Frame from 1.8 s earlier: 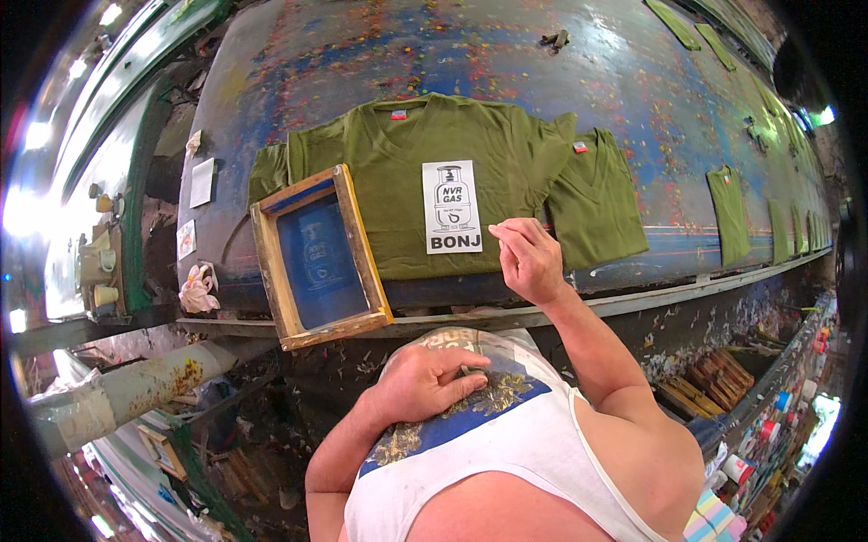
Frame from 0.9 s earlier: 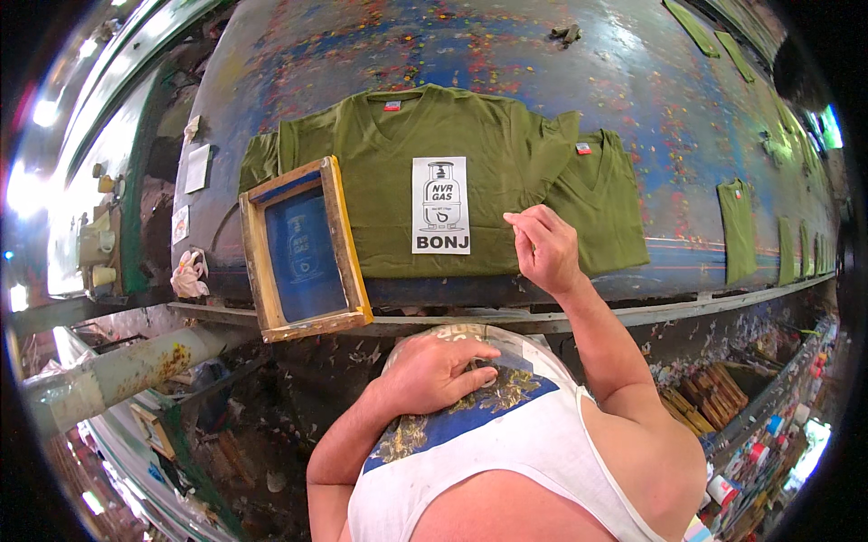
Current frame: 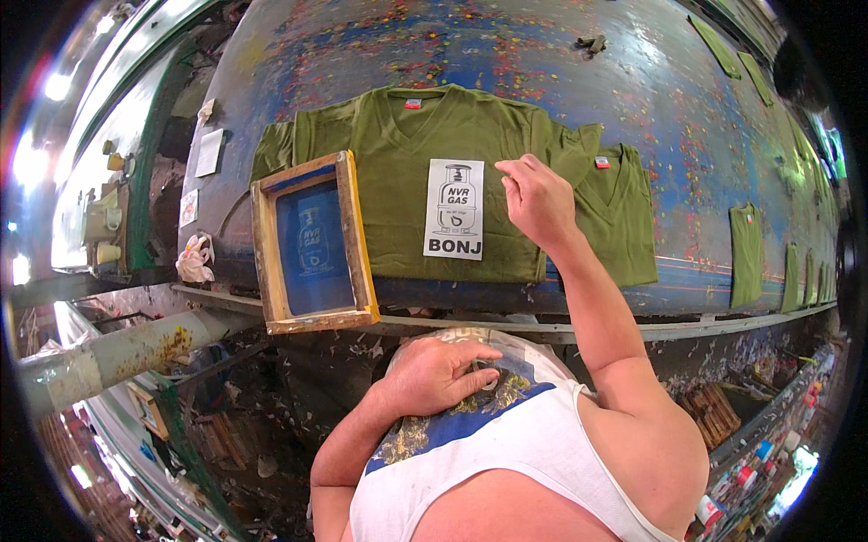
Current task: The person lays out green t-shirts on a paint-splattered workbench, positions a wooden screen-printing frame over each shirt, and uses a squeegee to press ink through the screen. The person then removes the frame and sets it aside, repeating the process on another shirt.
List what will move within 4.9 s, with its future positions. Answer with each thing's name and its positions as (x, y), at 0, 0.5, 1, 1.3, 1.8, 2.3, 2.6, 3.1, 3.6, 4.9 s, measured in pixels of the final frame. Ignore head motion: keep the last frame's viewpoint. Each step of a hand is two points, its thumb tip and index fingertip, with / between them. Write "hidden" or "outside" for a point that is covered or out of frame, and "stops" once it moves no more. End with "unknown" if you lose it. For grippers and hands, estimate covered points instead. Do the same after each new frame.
wooden screen-printing frame with blue mesh: (313, 244) (313, 244) (313, 244) (313, 244) (313, 244) (313, 244) (312, 246) (309, 242) (431, 190) (439, 227)
white paper printed with NVR GAS BONJ design: (454, 209) (454, 209) (454, 209) (454, 209) (455, 208) (455, 210) (462, 212) (539, 187) (600, 177) (367, 253)
left hand: (494, 375)/(495, 352) (498, 376)/(496, 356) (498, 380)/(496, 360) (495, 383)/(496, 361) (492, 383)/(494, 360) (471, 363)/(471, 341) (284, 283)/(269, 274) (268, 287)/(256, 289) (374, 230)/(357, 229) (385, 304)/(382, 288)
right hand: (508, 181)/(502, 167) (541, 190)/(537, 180) (494, 194)/(500, 172) (470, 193)/(481, 160) (474, 187)/(481, 158) (471, 179)/(484, 165) (490, 181)/(504, 178) (583, 175)/(595, 176) (646, 165)/(648, 170) (393, 187)/(400, 183)

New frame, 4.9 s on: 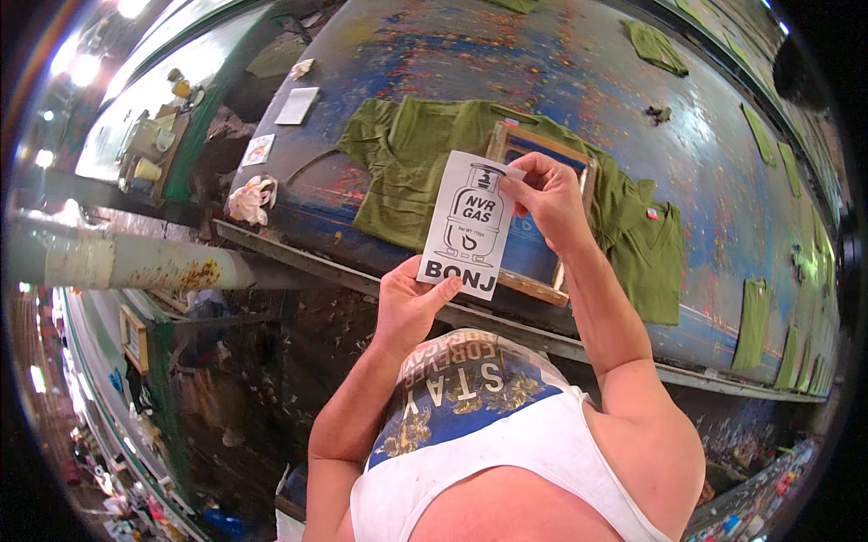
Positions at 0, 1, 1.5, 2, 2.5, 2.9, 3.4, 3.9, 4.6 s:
white paper printed with NVR GAS BONJ design: (471, 224) (195, 395) (204, 425) (180, 429) (171, 444) (171, 467) (177, 482) (179, 516) (191, 527)
left hand: (458, 281)/(457, 266) (206, 412)/(211, 399) (224, 432)/(225, 424) (189, 426)/(189, 419) (200, 456)/(203, 451) (190, 478)/(193, 475) (195, 496)/(199, 493) (194, 508)/(197, 505) outside/(214, 536)
right hand: (497, 179)/(502, 178) (259, 361)/(248, 352) (214, 409)/(209, 403) (173, 422)/(165, 423) (165, 435)/(161, 436) (165, 459)/(161, 460) (168, 473)/(167, 476) (170, 509)/(168, 511) (186, 523)/(183, 524)

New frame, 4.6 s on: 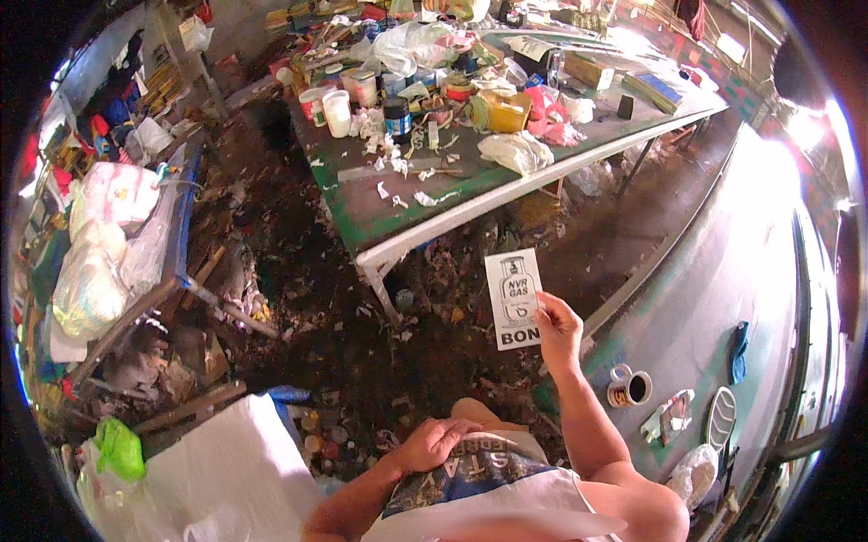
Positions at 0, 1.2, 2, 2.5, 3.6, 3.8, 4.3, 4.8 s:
white paper printed with NVR GAS BONJ design: (515, 298) (261, 471) outside outside outside (715, 540) stops
left hand: (465, 430)/(477, 426) (356, 480)/(340, 466) outside outside outside outside unknown
right hand: (536, 312)/(538, 293) (275, 452)/(262, 458) outside outside outside outside/(715, 539) outside outside

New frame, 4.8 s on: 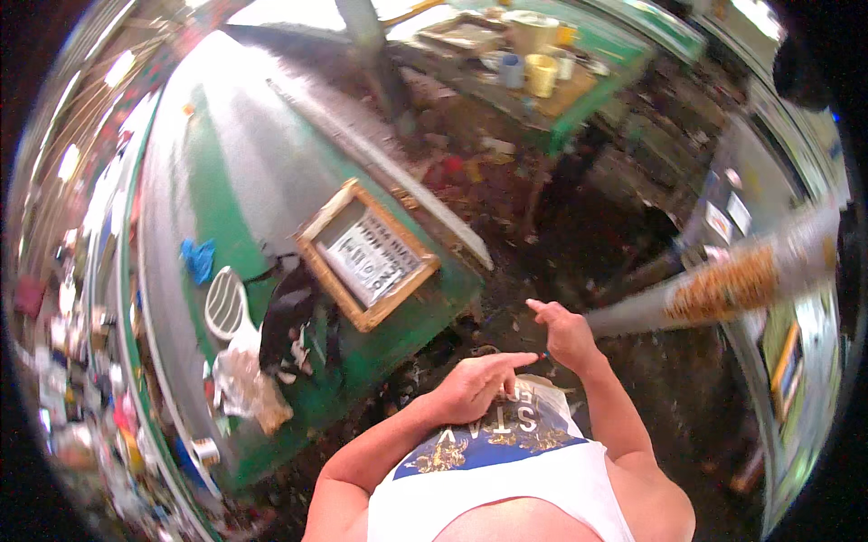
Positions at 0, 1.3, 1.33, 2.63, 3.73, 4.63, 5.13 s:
left hand: (508, 374)/(534, 354) (589, 458)/(590, 449) (596, 459)/(596, 450) (769, 423)/(767, 424) (767, 372)/(780, 351) stops
right hand: (547, 324)/(530, 300) (574, 443)/(574, 440) (578, 444)/(578, 441) (739, 458)/(743, 451) (775, 405)/(787, 395) (770, 438)/(769, 435) (761, 452)/(760, 448)

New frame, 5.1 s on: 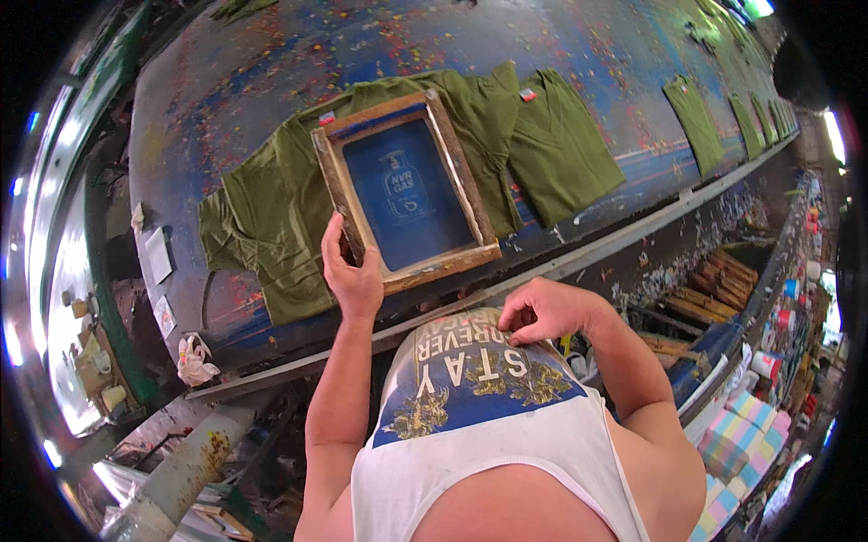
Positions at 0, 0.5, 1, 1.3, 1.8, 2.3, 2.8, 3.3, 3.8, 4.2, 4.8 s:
wooden screen-printing frame with blue mesh: (404, 192) (403, 193) (514, 150) (436, 182) (405, 202) (401, 197) (402, 196) stops
left hand: (367, 248)/(339, 217) (369, 250)/(352, 220) (461, 218)/(466, 195) (402, 248)/(400, 227) (380, 265)/(372, 248) (376, 261)/(367, 245) (374, 258)/(367, 241) (374, 252)/(368, 236) (375, 247)/(366, 230) (378, 242)/(365, 224) (370, 238)/(348, 215)
right hand: (510, 340)/(503, 330) (473, 223)/(484, 186) (577, 213)/(588, 181) (515, 226)/(526, 190) (481, 230)/(485, 195) (474, 225)/(481, 191) (472, 222)/(481, 190) (472, 217)/(479, 185) (471, 213)/(478, 181) (472, 210)/(479, 178) (474, 207)/(480, 175)

